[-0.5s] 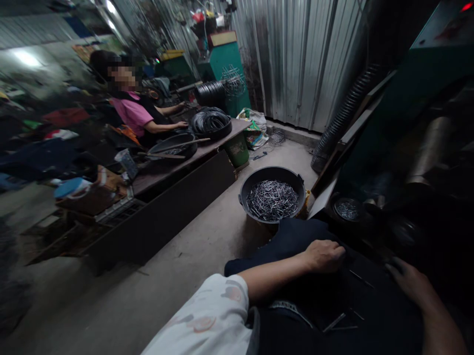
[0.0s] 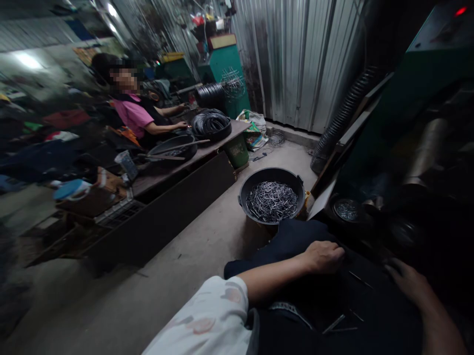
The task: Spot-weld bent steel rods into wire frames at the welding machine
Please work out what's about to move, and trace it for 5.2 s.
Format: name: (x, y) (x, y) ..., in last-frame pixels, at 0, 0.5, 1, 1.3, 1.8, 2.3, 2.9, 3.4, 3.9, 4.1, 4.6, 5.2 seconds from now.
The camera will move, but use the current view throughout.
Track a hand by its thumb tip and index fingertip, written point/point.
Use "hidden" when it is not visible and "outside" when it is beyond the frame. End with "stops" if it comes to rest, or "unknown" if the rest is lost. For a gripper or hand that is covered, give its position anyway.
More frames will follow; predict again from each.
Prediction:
bent steel wire frame: hidden hidden hidden hidden hidden hidden (358, 271) (348, 253) (323, 228) (352, 229) (369, 227) (368, 223)
left hand: (343, 260)/(337, 257) (343, 260)/(337, 257) (342, 259)/(337, 257) (343, 259)/(337, 257) (339, 261)/(333, 256) (331, 241)/(330, 244) (360, 284)/(353, 281) (360, 263)/(354, 265) (327, 236)/(322, 239) (349, 239)/(344, 237) (370, 236)/(364, 236) (369, 232)/(363, 232)

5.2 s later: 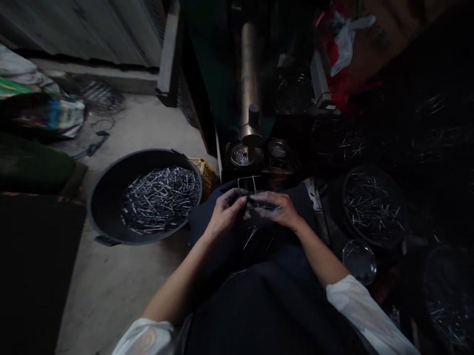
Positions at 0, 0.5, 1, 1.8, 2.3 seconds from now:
bent steel wire frame: (247, 186) (244, 181) (241, 175) (242, 174) (237, 147)
left hand: (249, 197)/(248, 194) (246, 192)/(246, 190) (244, 185)/(244, 184) (243, 173)/(244, 171) (240, 151)/(240, 149)
right hand: (257, 213)/(250, 198) (254, 208)/(248, 194) (252, 203)/(246, 188) (251, 188)/(251, 177) (255, 160)/(256, 164)

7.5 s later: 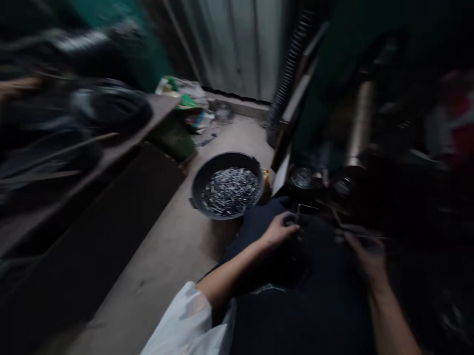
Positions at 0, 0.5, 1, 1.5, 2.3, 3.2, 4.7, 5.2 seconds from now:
bent steel wire frame: (302, 213) (315, 214) (320, 212) (320, 211) (320, 200) (321, 194) hidden hidden
bunch of short straight steel rods: (348, 229) (337, 241) (341, 241) (340, 241) (340, 230) (340, 221) (362, 242) (367, 242)
left hand: (301, 228)/(300, 222) (313, 226)/(309, 219) (317, 225)/(314, 218) (318, 224)/(314, 216) (317, 214)/(312, 205) (319, 206)/(314, 199) (288, 233)/(282, 232) (287, 257)/(282, 258)
right hand: (344, 235)/(340, 229) (321, 237)/(319, 223) (323, 238)/(323, 223) (323, 236)/(323, 222) (323, 225)/(323, 211) (323, 217)/(324, 205) (349, 238)/(353, 242) (353, 239)/(361, 244)

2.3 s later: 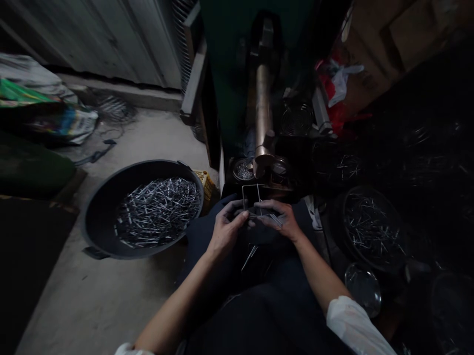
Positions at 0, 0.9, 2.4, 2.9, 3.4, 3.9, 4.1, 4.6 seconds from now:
bent steel wire frame: hidden hidden hidden hidden (252, 217) (251, 204) (252, 200) (253, 197)
bunch of short straight steel rods: (274, 218) (271, 210) (296, 216) (300, 214) (272, 240) (273, 228) (274, 224) (274, 220)
left hand: (250, 213)/(246, 202) (248, 205)/(245, 197) (230, 241)/(225, 242) (239, 263)/(235, 266) (250, 225)/(244, 223) (249, 215)/(246, 209) (249, 211)/(246, 204) (251, 206)/(248, 200)
right hand: (259, 220)/(257, 206) (257, 213)/(255, 200) (287, 217)/(291, 218) (290, 217)/(296, 217) (260, 242)/(256, 228) (258, 230)/(254, 218) (260, 225)/(255, 213) (260, 222)/(256, 209)

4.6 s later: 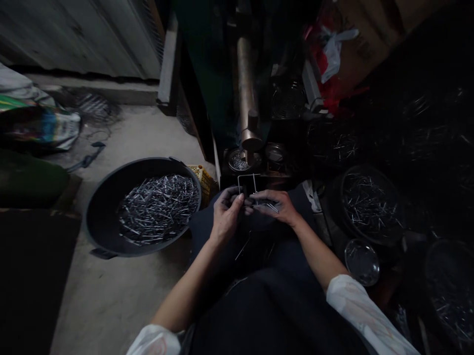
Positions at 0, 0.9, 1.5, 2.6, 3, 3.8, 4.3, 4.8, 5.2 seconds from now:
bent steel wire frame: (247, 185) (243, 179) (242, 178) (167, 201) hidden hidden hidden hidden hidden
bunch of short straight steel rods: (270, 206) (266, 198) (266, 193) (297, 195) (292, 201) (266, 210) (266, 207) (264, 200) (264, 200)
left hand: (245, 195)/(243, 189) (241, 189)/(239, 185) (239, 180)/(237, 177) (170, 189)/(171, 194) (240, 257)/(243, 258) (244, 202)/(241, 205) (246, 203)/(243, 205) (246, 199)/(243, 201) (246, 198)/(243, 201)
right hand: (256, 209)/(251, 197) (253, 204)/(248, 193) (251, 194)/(251, 183) (287, 198)/(287, 194) (283, 202)/(284, 201) (254, 213)/(249, 198) (254, 212)/(249, 197) (255, 207)/(249, 192) (254, 207)/(248, 192)

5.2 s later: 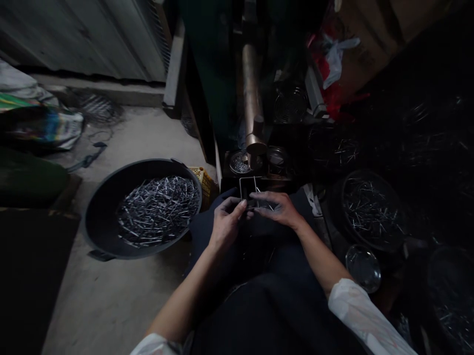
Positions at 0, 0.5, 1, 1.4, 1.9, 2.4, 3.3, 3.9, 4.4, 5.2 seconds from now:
bent steel wire frame: (248, 187) (245, 183) (246, 181) (241, 164) (239, 155) hidden hidden hidden hidden hidden
bent steel wire frame: hidden hidden hidden hidden hidden hidden (250, 205) (248, 189) (246, 182) (247, 179)
bunch of short straight steel rods: (267, 204) (265, 199) (265, 197) (269, 178) (267, 169) (294, 217) hidden hidden hidden hidden
left hand: (248, 202)/(245, 205) (245, 198)/(242, 201) (245, 194)/(242, 198) (243, 171)/(239, 176) (242, 163)/(237, 167) (225, 227)/(222, 227) (249, 219)/(244, 218) (248, 204)/(245, 202) (246, 198)/(243, 196) (245, 185)/(240, 185)
right hand: (257, 211)/(250, 196) (255, 208)/(249, 192) (254, 205)/(248, 189) (256, 179)/(259, 180) (259, 174)/(261, 168) (289, 216)/(287, 216) (257, 229)/(251, 213) (257, 214)/(252, 197) (256, 209)/(250, 191) (254, 193)/(254, 180)

